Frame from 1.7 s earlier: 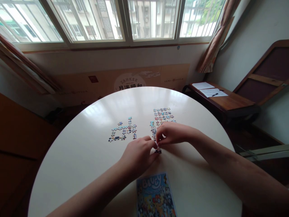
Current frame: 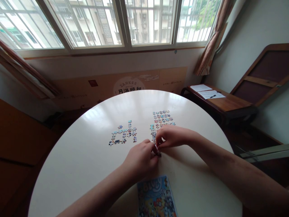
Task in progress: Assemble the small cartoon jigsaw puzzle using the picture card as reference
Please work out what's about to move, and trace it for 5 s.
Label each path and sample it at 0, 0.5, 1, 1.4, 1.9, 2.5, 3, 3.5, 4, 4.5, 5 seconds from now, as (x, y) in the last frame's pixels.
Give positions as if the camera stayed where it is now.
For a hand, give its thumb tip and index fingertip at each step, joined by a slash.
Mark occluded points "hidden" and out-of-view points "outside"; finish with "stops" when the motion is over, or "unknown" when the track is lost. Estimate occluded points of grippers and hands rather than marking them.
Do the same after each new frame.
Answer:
left hand: (156, 156)/(157, 156) (154, 156)/(156, 156) (154, 156)/(156, 156) (155, 151)/(153, 153) (155, 152)/(152, 153) (151, 148)/(153, 150) (156, 147)/(155, 147) (151, 141)/(152, 144) (152, 143)/(147, 149) (153, 145)/(148, 151) (164, 159)/(157, 147)
right hand: (160, 148)/(158, 150) (160, 148)/(158, 150) (159, 151)/(159, 150) (158, 151)/(159, 150) (158, 150)/(159, 150) (164, 123)/(165, 124) (169, 111)/(176, 116) (170, 112)/(178, 118) (172, 113)/(181, 117) (170, 113)/(179, 118) (169, 114)/(178, 119)

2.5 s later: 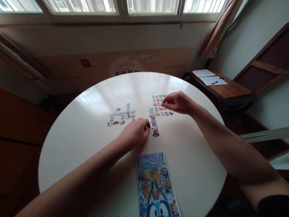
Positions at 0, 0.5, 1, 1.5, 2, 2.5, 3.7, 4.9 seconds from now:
left hand: (148, 130)/(150, 131) (153, 129)/(152, 129) (149, 123)/(149, 126) (149, 125)/(144, 131) (150, 128)/(145, 132) (160, 140)/(154, 129) (143, 118)/(138, 126) (101, 108)/(106, 108)
right hand: (162, 106)/(163, 108) (168, 94)/(175, 100) (169, 95)/(177, 101) (170, 96)/(179, 101) (169, 97)/(178, 101) (167, 97)/(177, 102) stops

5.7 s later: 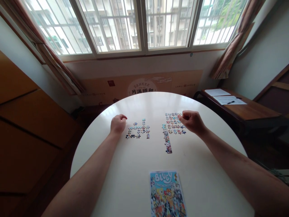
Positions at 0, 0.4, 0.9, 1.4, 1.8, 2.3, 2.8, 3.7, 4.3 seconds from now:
light blue puzzle piece: hidden hidden hidden hidden (139, 127) (154, 129) (160, 125) stops
left hand: (124, 119)/(127, 119) (129, 120)/(132, 120) (138, 127)/(139, 126) (138, 127)/(139, 127) (138, 127)/(138, 128) (152, 129)/(155, 130) (157, 124)/(160, 124) stops
right hand: (179, 117)/(189, 122) (179, 117)/(189, 122) (172, 122)/(170, 122) (171, 127)/(165, 127) (169, 128)/(164, 127) stops

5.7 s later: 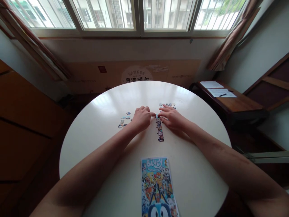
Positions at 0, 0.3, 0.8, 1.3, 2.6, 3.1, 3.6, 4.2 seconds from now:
light blue puzzle piece: hidden hidden hidden (124, 119) (127, 118) (126, 118) (147, 116) (149, 117)
left hand: (149, 116)/(155, 117) (139, 104)/(147, 103) (109, 101)/(112, 100) (118, 110)/(121, 110) (124, 120)/(128, 119) (124, 120)/(126, 119) (145, 114)/(148, 114) (147, 115)/(150, 116)
right hand: (161, 118)/(157, 117) (160, 118)/(157, 118) (160, 119)/(157, 117) (163, 117)/(159, 117) (161, 118)/(158, 119) (160, 120)/(157, 120) (155, 116)/(150, 116) (155, 118)/(151, 118)

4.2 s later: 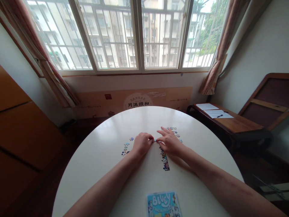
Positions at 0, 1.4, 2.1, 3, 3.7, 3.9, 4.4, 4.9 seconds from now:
light blue puzzle piece: (127, 145) (127, 145) (127, 145) (127, 143) (145, 137) (150, 141) stops
left hand: (152, 140)/(155, 140) (120, 133)/(122, 136) (126, 144)/(128, 143) (124, 145)/(126, 144) (144, 137)/(144, 137) (147, 141)/(148, 141) stops
right hand: (160, 143)/(156, 143) (160, 143)/(156, 141) (165, 139)/(161, 139) (163, 141)/(159, 142) (162, 142)/(156, 141) (161, 143)/(155, 142) (156, 143)/(154, 145) (157, 144)/(153, 144)

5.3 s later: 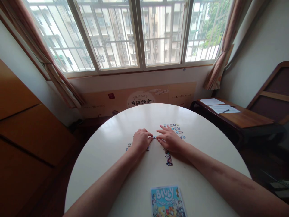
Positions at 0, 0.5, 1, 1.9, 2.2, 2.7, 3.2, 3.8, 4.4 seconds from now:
left hand: (152, 138)/(153, 137) (152, 137)/(153, 138) (143, 132)/(146, 131) (141, 137)/(148, 133) (137, 130)/(144, 129) (117, 134)/(125, 133) (126, 137)/(136, 137) (133, 147)/(145, 153) (144, 148)/(147, 143)

